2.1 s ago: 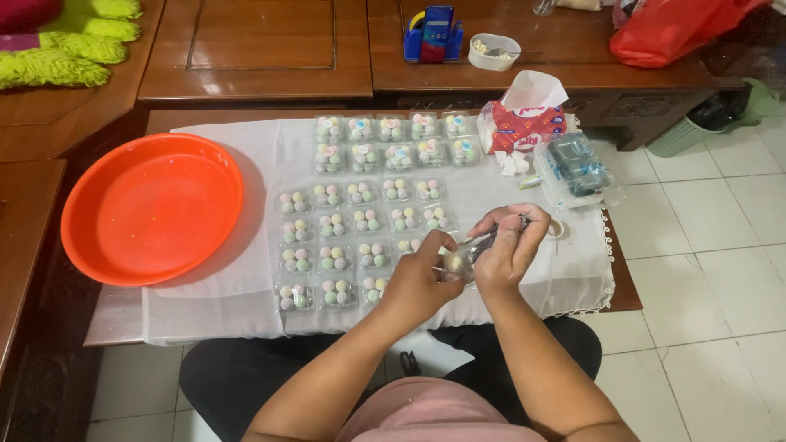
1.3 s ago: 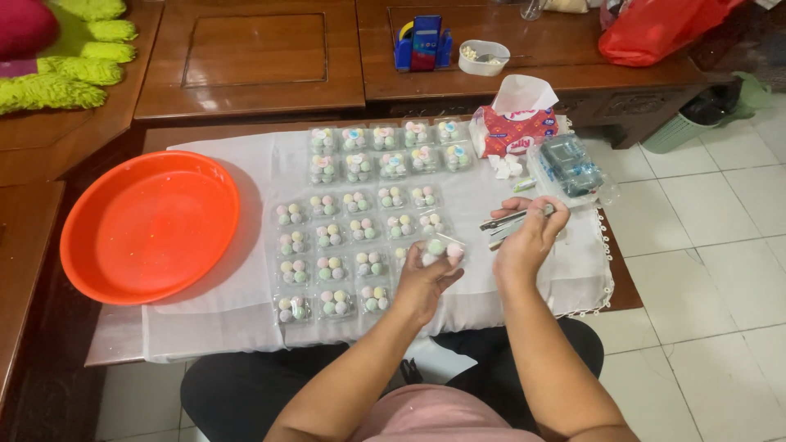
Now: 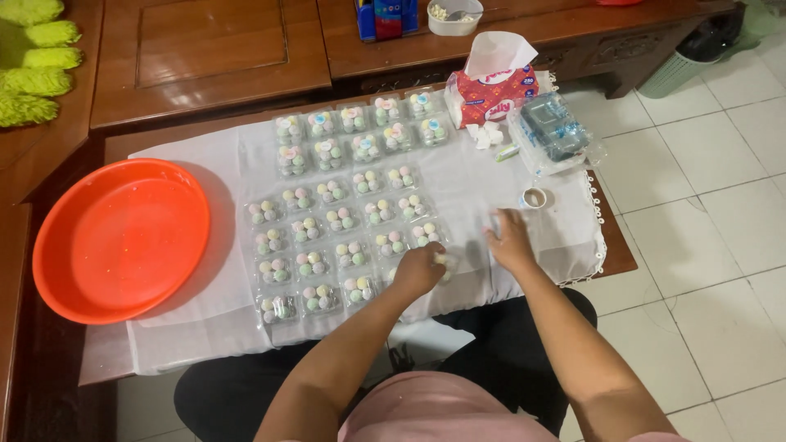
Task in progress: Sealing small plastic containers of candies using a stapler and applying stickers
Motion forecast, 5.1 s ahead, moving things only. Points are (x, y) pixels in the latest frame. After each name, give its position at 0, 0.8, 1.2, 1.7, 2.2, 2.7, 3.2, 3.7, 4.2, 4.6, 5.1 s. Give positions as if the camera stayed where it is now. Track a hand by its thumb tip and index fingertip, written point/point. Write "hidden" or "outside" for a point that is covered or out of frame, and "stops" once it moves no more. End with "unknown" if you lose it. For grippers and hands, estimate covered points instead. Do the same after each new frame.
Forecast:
rolled strip of stickers: (534, 198) (534, 198) (534, 198) (490, 195) (400, 254) (383, 263) (377, 262) (371, 256) (374, 257) (357, 263) (339, 268)
left hand: (442, 269)/(443, 254) (434, 242)/(429, 219) (433, 239)/(429, 208) (426, 235)/(422, 224) (404, 270)/(391, 245) (365, 271)/(368, 247) (354, 261)/(365, 247) (353, 257)/(352, 239) (352, 254)/(356, 242) (353, 264)/(330, 232) (355, 278)/(337, 242)
right hand: (487, 232)/(491, 214) (454, 268)/(463, 266) (489, 227)/(496, 225) (495, 211)/(495, 204) (420, 267)/(418, 251) (405, 268)/(402, 243) (409, 263)/(405, 244) (393, 276)/(399, 255) (387, 274)/(401, 251) (382, 281)/(390, 260) (352, 292)/(354, 287)

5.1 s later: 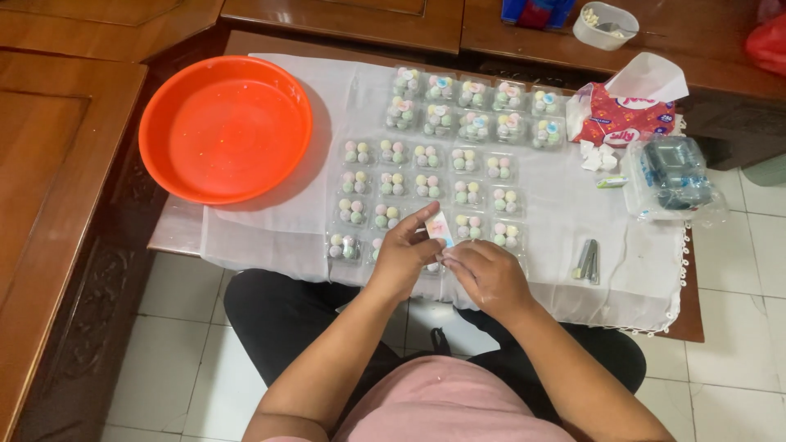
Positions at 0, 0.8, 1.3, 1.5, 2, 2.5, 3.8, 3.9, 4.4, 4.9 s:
rolled strip of stickers: (440, 231) (438, 239) (443, 241) (455, 243) (454, 235) (455, 240) (428, 235) (434, 232) (439, 229) (431, 234)
left hand: (442, 246)/(435, 206) (437, 245)/(430, 213) (443, 247)/(437, 215) (454, 249)/(452, 212) (455, 243)/(452, 210) (446, 257)/(456, 222) (423, 253)/(426, 214) (427, 251)/(431, 212) (440, 236)/(441, 208) (424, 242)/(424, 214)
right hand: (445, 259)/(447, 255) (515, 269)/(515, 266) (510, 264)/(518, 250) (472, 257)/(480, 247) (461, 264)/(460, 248) (463, 262)/(457, 260) (495, 231)/(499, 232) (471, 242)/(471, 234) (448, 253)/(449, 241) (451, 253)/(451, 254)

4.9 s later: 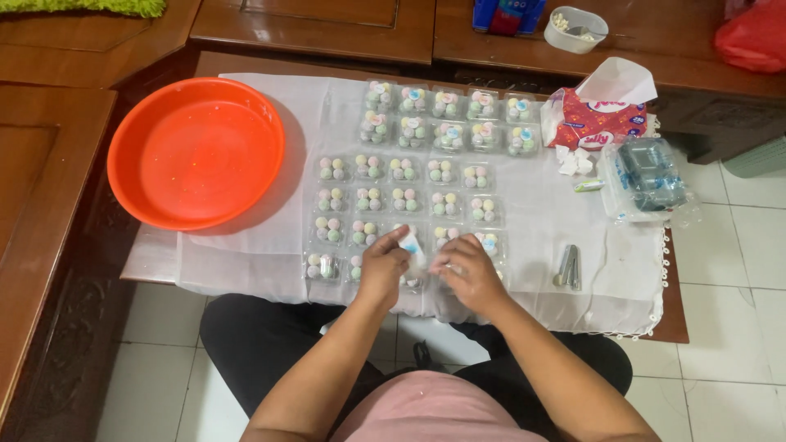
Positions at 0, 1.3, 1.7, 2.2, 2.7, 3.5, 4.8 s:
rolled strip of stickers: (413, 249) (414, 235) (413, 233) (408, 233) (375, 222) (385, 208) (339, 216)
left hand: (407, 257)/(405, 228) (413, 255)/(414, 221) (413, 242)/(410, 219) (406, 233)/(401, 212) (373, 223)/(366, 204) (385, 215)/(378, 195) (336, 228)/(331, 204)
right hand: (433, 268)/(433, 268) (425, 253)/(430, 238) (421, 250)/(424, 247) (418, 248)/(421, 249) (479, 176)/(477, 176) (388, 229)/(401, 221) (439, 168)/(438, 167)

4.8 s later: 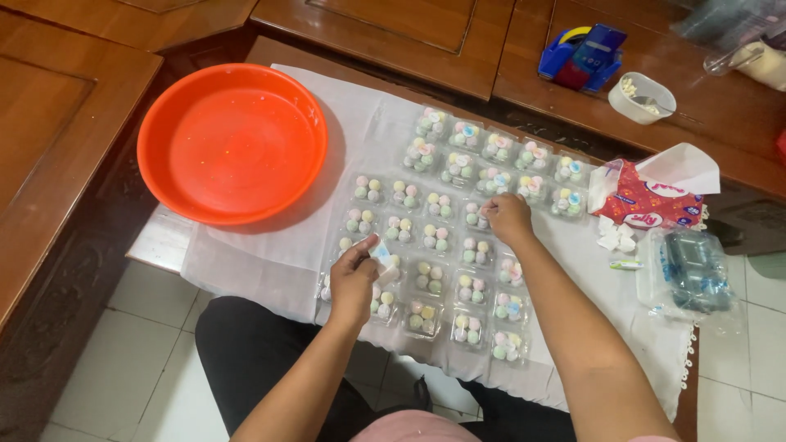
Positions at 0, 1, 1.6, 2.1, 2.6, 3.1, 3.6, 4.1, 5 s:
rolled strip of stickers: (381, 253) (407, 255) (425, 283) (393, 279) (398, 278) (412, 274) (430, 290) (383, 283) (410, 288)
left hand: (375, 266)/(375, 237) (405, 266)/(401, 238) (422, 293)/(423, 264) (387, 285)/(384, 258) (391, 284)/(390, 258) (414, 283)/(412, 256) (426, 299)/(425, 268) (376, 285)/(370, 256) (406, 291)/(404, 264)
right hand: (486, 212)/(486, 211) (414, 277)/(430, 262) (430, 310)/(429, 305) (491, 254)/(489, 253) (485, 251)/(492, 241) (415, 296)/(437, 281) (434, 318)/(432, 309) (476, 295)/(478, 293) (472, 284)/(477, 286)

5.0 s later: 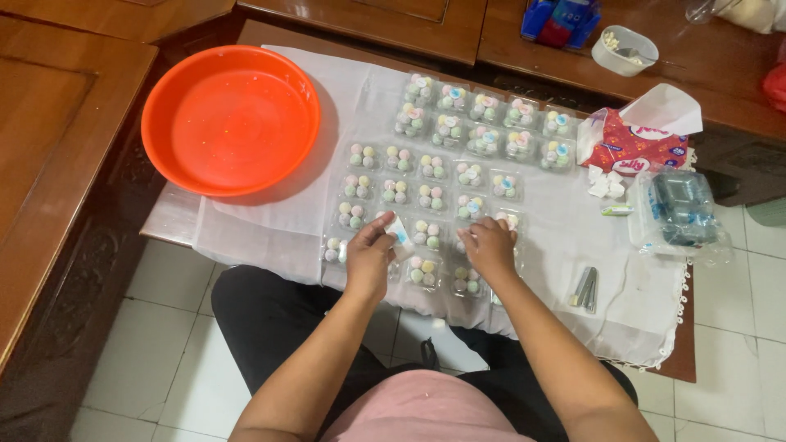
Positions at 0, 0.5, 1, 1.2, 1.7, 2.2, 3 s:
rolled strip of stickers: (399, 236) (412, 230) (415, 239) (385, 226) (395, 236) (415, 232) (390, 227)
left hand: (395, 239)/(391, 214) (410, 236)/(404, 213) (412, 237)/(407, 215) (379, 230)/(372, 208) (390, 239)/(382, 216) (411, 234)/(405, 212) (382, 224)/(376, 204)
right hand: (460, 235)/(466, 236) (420, 256)/(422, 245) (430, 261)/(432, 260) (467, 267)/(468, 264) (469, 275)/(470, 272) (424, 259)/(439, 249) (425, 254)/(427, 253)

